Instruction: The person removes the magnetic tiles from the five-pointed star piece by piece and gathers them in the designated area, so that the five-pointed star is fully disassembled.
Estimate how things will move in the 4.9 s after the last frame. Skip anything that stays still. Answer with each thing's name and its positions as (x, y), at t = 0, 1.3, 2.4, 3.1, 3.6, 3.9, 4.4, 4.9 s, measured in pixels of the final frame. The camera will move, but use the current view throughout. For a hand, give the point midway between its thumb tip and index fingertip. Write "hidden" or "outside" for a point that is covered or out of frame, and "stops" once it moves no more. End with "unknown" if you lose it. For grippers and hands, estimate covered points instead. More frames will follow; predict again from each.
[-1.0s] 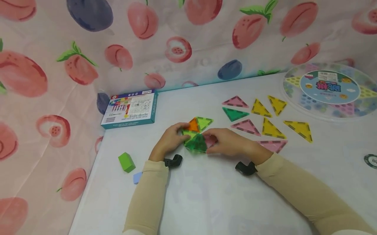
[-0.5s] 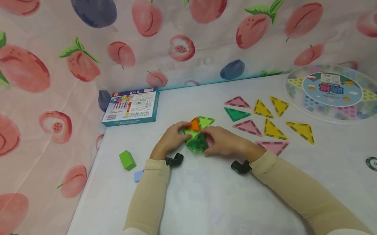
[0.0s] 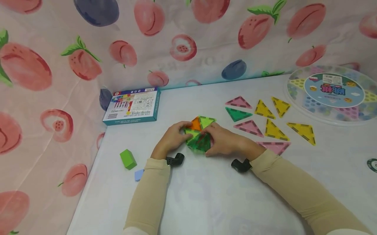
dark green triangle tile: (201, 144) (240, 149) (242, 147) (239, 145) (235, 145) (234, 146) (241, 138) (241, 138)
right hand: (204, 144) (248, 143) (261, 127) (249, 139) (245, 139) (236, 137) (197, 147) (198, 149)

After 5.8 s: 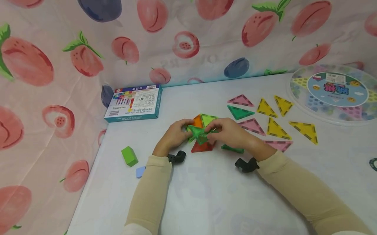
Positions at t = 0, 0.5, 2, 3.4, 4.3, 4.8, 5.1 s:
dark green triangle tile: (198, 134) (227, 116) (219, 130) (219, 129) (224, 130) (217, 131) (212, 131)
small pink triangle tile: (214, 138) (214, 138) hidden hidden (200, 132) (197, 132) (196, 132)
lime green triangle tile: (193, 131) (193, 130) hidden hidden (183, 143) (187, 151) (189, 152)
lime green triangle tile: (208, 119) (208, 119) hidden hidden (181, 125) (179, 131) (180, 131)
orange triangle tile: (197, 121) (196, 123) hidden hidden (177, 133) (181, 140) (182, 139)
right hand: (208, 134) (231, 108) (218, 130) (225, 125) (224, 131) (202, 128) (197, 128)

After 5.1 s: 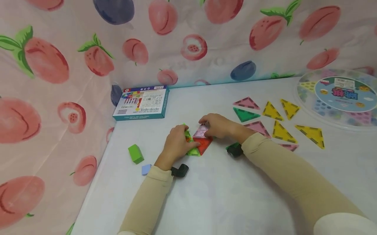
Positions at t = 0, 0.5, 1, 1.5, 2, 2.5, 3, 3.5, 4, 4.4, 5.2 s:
small pink triangle tile: (201, 133) (205, 116) (205, 112) stops
red triangle tile: (203, 144) (202, 144) (202, 144) (200, 144) (202, 129) stops
lime green triangle tile: (194, 151) (193, 151) (191, 149) (191, 150) (191, 149) (194, 153) (195, 155) (193, 161) (201, 154) stops
lime green triangle tile: (186, 131) (186, 132) (183, 131) (184, 131) (183, 131) (181, 140) (182, 140) (181, 139) (174, 135) (172, 136) (175, 134)
orange triangle tile: (188, 139) (185, 139) (183, 139) (183, 139) (182, 139) (182, 152) (184, 153) (183, 151) (178, 145) (179, 144) (184, 138)
left hand: (195, 136) (194, 135) (189, 134) (189, 136) (189, 136) (185, 141) (188, 141) (186, 140) (176, 135) stops
right hand: (202, 128) (207, 110) (206, 123) (202, 142) (204, 124) (203, 139) (198, 155) (194, 158) (202, 153) (199, 146) (184, 138)

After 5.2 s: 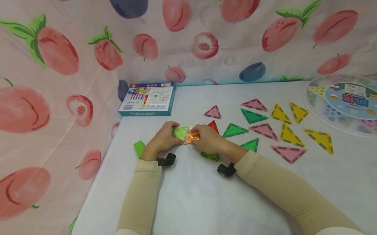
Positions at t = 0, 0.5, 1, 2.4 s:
lime green triangle tile: (181, 133) (181, 132) (185, 126) (191, 122)
orange triangle tile: (191, 137) (188, 136) (225, 117) (229, 109)
left hand: (182, 133) (183, 133) (184, 127) (193, 130)
right hand: (192, 137) (191, 139) (225, 119) (272, 122)

